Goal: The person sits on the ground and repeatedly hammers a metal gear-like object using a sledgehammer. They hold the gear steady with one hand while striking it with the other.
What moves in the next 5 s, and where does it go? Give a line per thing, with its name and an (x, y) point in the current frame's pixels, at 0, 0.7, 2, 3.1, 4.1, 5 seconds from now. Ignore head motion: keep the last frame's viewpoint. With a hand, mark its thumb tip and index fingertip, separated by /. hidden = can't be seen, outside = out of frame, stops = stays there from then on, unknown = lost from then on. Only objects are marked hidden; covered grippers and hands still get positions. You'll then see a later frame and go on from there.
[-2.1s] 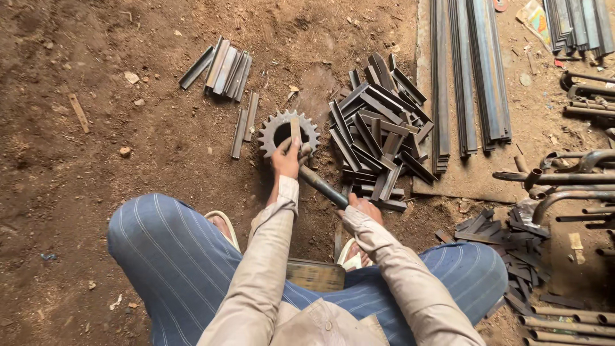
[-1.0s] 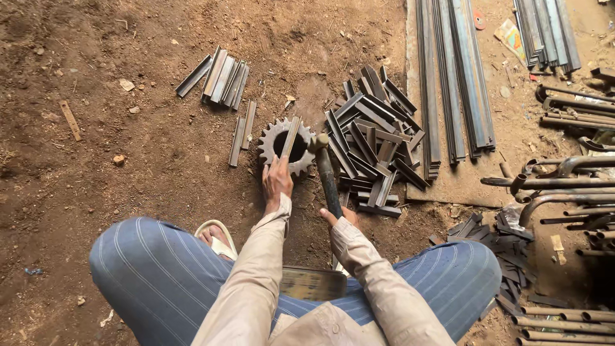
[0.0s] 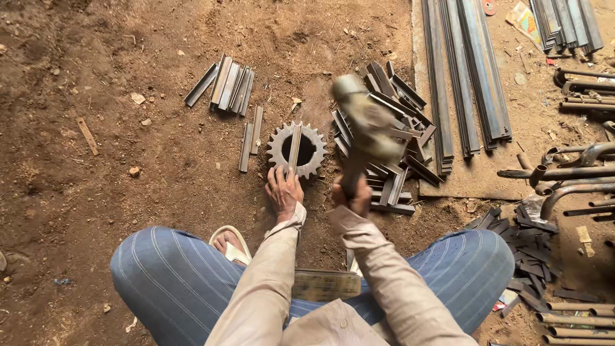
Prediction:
hammer with dark handle: (361, 144) (328, 167) (322, 197) (308, 215) (384, 178) (303, 184)
short steel angle piece: (295, 148) (275, 141) (362, 192) stops
short steel angle piece: (246, 147) (246, 147) (243, 139) (263, 159) (281, 180) (281, 176)
left hand: (296, 177)/(290, 168) (276, 157)/(279, 160) (241, 155)/(234, 153) (267, 170)/(262, 165) (284, 197)/(274, 198) (288, 196)/(280, 198)
right hand: (335, 182)/(338, 183) (324, 202)/(331, 202) (357, 229)/(354, 207) (339, 231)/(342, 227) (345, 225)/(332, 220) (308, 233)/(315, 237)

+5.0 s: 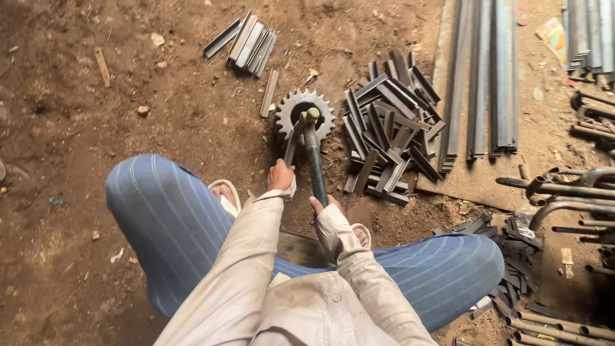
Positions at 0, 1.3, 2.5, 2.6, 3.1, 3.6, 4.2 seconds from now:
hammer with dark handle: (314, 154) (376, 133) (325, 153) (345, 132) (315, 156) (369, 124) (336, 164)
short steel angle piece: (291, 148) (286, 157) (293, 159) (300, 164) (296, 159) (294, 162) (302, 143)
left hand: (295, 168)/(286, 169) (292, 172)/(285, 178) (301, 173)/(288, 179) (304, 178)/(289, 180) (300, 172)/(289, 179) (299, 174)/(287, 181) (306, 161)/(292, 153)
right hand: (311, 201)/(316, 207) (339, 203)/(337, 202) (321, 203)/(323, 210) (331, 197)/(331, 202) (317, 203)/(323, 207) (336, 195)/(335, 192) (332, 206)/(333, 213)

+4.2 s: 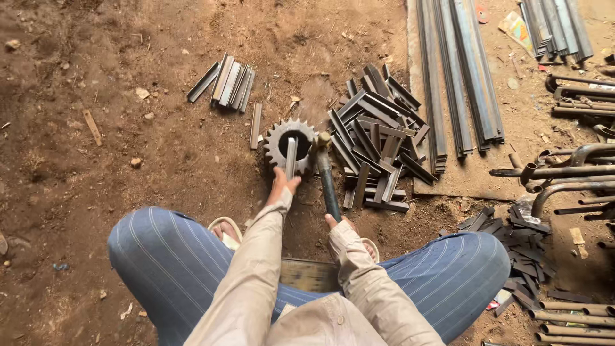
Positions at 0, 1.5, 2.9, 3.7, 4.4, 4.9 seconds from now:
hammer with dark handle: (326, 175) (353, 161) (326, 165) stops
short steel angle piece: (291, 159) (289, 136) (292, 142) (290, 70) (288, 136) (295, 127)
left hand: (297, 176)/(283, 169) (296, 166)/(289, 151) (297, 159)/(288, 148) (280, 123)/(269, 106) (287, 138)/(295, 140) (293, 129)/(296, 128)
right hand: (328, 217)/(330, 223) (332, 212)/(332, 210) (328, 198)/(334, 203) (323, 196)/(325, 203) stops

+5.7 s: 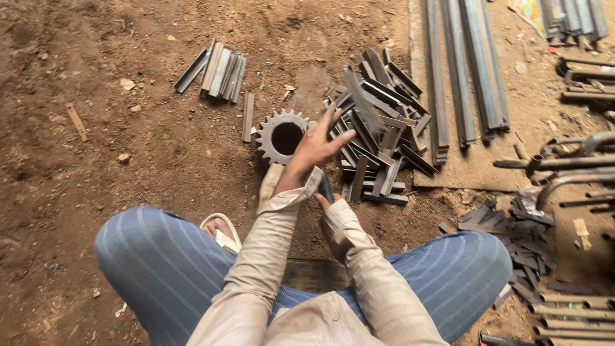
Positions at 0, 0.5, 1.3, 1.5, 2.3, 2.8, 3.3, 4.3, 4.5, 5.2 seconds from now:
hammer with dark handle: (324, 185) (321, 170) (314, 175) (300, 171) (298, 153) (329, 140) (295, 165) (313, 173) (313, 170) (316, 164)
short steel angle piece: (248, 117) (247, 106) (242, 118) (255, 145) (269, 167) (278, 162) (277, 164) (286, 137) (282, 150) (283, 163)
left hand: (340, 132)/(328, 107) (242, 123)/(234, 124) (235, 127)/(237, 128) (257, 156)/(250, 159) (268, 185)/(262, 188) (274, 179)/(266, 181) (278, 186)/(268, 183) (275, 139)/(283, 136) (285, 172)/(278, 164) (282, 177)/(278, 183)
right hand: (318, 197)/(323, 200) (328, 207)/(336, 204) (313, 206)/(324, 201) (305, 199)/(318, 194) (294, 185)/(302, 177) (317, 187)/(322, 184) (298, 201)/(305, 196) (310, 204)/(321, 198) (308, 203)/(320, 199) (310, 195)/(315, 200)

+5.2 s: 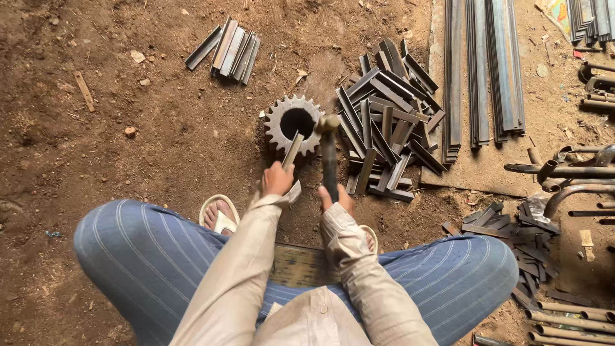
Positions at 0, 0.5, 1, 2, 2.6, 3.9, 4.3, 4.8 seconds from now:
hammer with dark handle: (329, 157) (310, 157) (425, 115) (310, 158) (305, 155) (337, 153) stops
short steel angle piece: (292, 152) (293, 157) (287, 163) (287, 165) (288, 162) (299, 113) (299, 114) (293, 124)
left hand: (291, 166)/(286, 173) (293, 174)/(285, 180) (289, 181)/(278, 180) (288, 180)/(280, 181) (289, 181)/(280, 181) (301, 118)/(307, 122) (303, 117)/(305, 123) (298, 149)/(285, 141)
right hand: (320, 189)/(325, 194) (318, 189)/(321, 197) (359, 176)/(361, 171) (315, 188)/(331, 184) (317, 188)/(323, 195) (331, 187)/(339, 194) stops

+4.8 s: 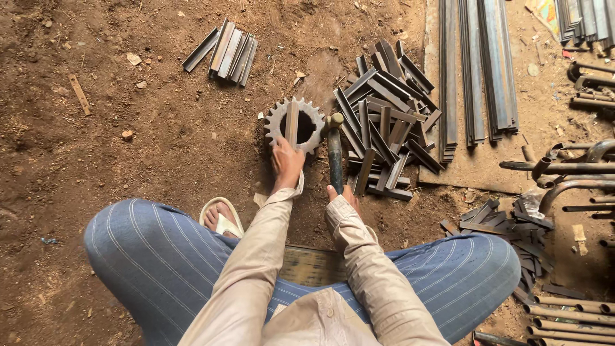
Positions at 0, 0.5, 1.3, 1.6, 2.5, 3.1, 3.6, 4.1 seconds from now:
hammer with dark handle: (335, 153) (342, 143) (309, 130) (322, 132) (330, 155) (361, 146) (375, 117) (331, 153)
left hand: (297, 148)/(285, 142) (299, 147)/(290, 146) (291, 150)/(286, 151) (284, 151)/(281, 152) (298, 118)/(302, 122) (297, 154)/(293, 144) (293, 155)/(290, 146) (287, 155)/(285, 147)
right hand: (331, 186)/(337, 195) (325, 190)/(331, 185) (316, 165)/(325, 163) (328, 179)/(334, 181) (334, 188)/(335, 198) (337, 194)/(335, 196) (340, 171)/(345, 173) (330, 188)/(339, 182)

